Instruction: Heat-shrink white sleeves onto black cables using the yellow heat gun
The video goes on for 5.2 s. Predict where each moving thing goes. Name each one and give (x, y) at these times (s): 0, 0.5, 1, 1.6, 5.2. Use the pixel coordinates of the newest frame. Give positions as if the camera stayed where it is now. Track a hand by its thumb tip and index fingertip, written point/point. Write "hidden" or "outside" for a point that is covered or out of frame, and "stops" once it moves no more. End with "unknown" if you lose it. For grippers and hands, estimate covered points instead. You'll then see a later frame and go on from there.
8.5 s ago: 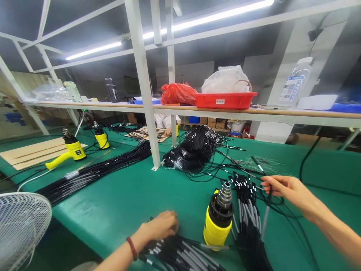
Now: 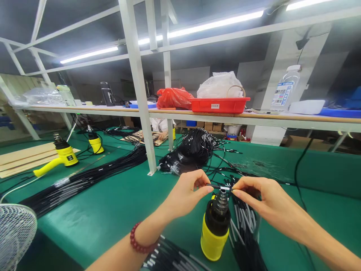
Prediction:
left hand: (214, 186)/(211, 190) (213, 183)/(210, 195) (211, 179)/(205, 197) (212, 178)/(206, 196) (223, 234)/(222, 235)
right hand: (232, 189)/(234, 200) (233, 189)/(236, 202) (231, 189)/(237, 205) (231, 189)/(239, 208) unknown

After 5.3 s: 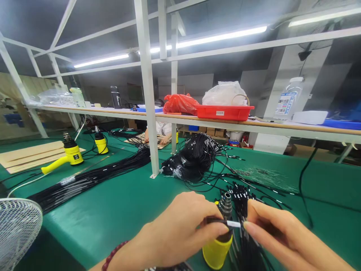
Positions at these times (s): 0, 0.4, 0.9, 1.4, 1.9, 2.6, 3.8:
black cable with white sleeve: (234, 224) (234, 202) (231, 192) stops
left hand: (226, 227)/(222, 231) (220, 192)/(210, 212) (221, 187)/(214, 198) (220, 189)/(213, 196) (220, 190)/(214, 194) (218, 184)/(212, 201) (219, 189)/(217, 193)
right hand: (243, 223)/(257, 242) (240, 197)/(261, 213) (237, 190)/(255, 202) (234, 191)/(250, 201) (235, 191)/(250, 202) (236, 192)/(244, 209) (237, 192)/(240, 205)

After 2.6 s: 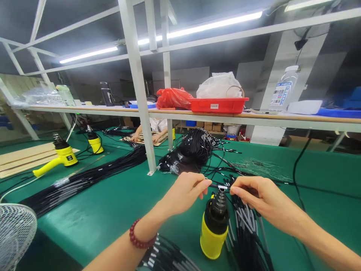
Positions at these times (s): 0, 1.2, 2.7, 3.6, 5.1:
black cable with white sleeve: (222, 187) (223, 186) (223, 185) (249, 179) hidden
left hand: (211, 180)/(206, 197) (213, 185)/(210, 188) (213, 179)/(209, 191) (189, 191)/(190, 189) (221, 251)/(212, 241)
right hand: (230, 187)/(238, 203) (231, 186)/(234, 199) (231, 186)/(237, 201) (252, 181)/(251, 184) unknown

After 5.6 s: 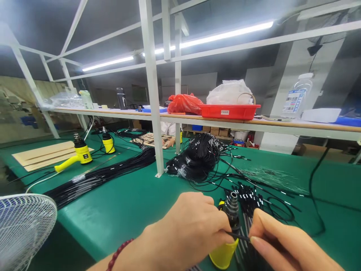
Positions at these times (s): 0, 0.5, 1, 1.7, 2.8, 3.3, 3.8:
black cable with white sleeve: (238, 236) (244, 219) (241, 198) (236, 191) (235, 191) (234, 190) (235, 193)
left hand: (231, 239)/(223, 242) (237, 223)/(238, 223) (227, 189)/(219, 205) (226, 187)/(222, 194) (225, 186)/(224, 192) (223, 186)/(223, 190) (224, 182)/(218, 199)

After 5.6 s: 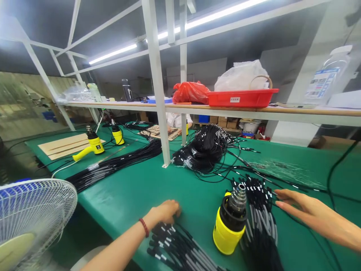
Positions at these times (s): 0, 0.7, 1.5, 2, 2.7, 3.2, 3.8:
black cable with white sleeve: hidden (213, 205) (247, 198) (247, 185) (244, 183) stops
left hand: (177, 223)/(178, 217) (207, 197)/(199, 202) (240, 202)/(238, 202) (233, 179)/(224, 192) (232, 179)/(228, 185) (231, 174)/(224, 191) (235, 175)/(229, 187)
right hand: (277, 200)/(272, 196) (275, 205)/(260, 186) (265, 199)/(277, 223) (253, 181)/(271, 196) (249, 181)/(266, 193) (252, 184)/(260, 201) (254, 184)/(260, 201)

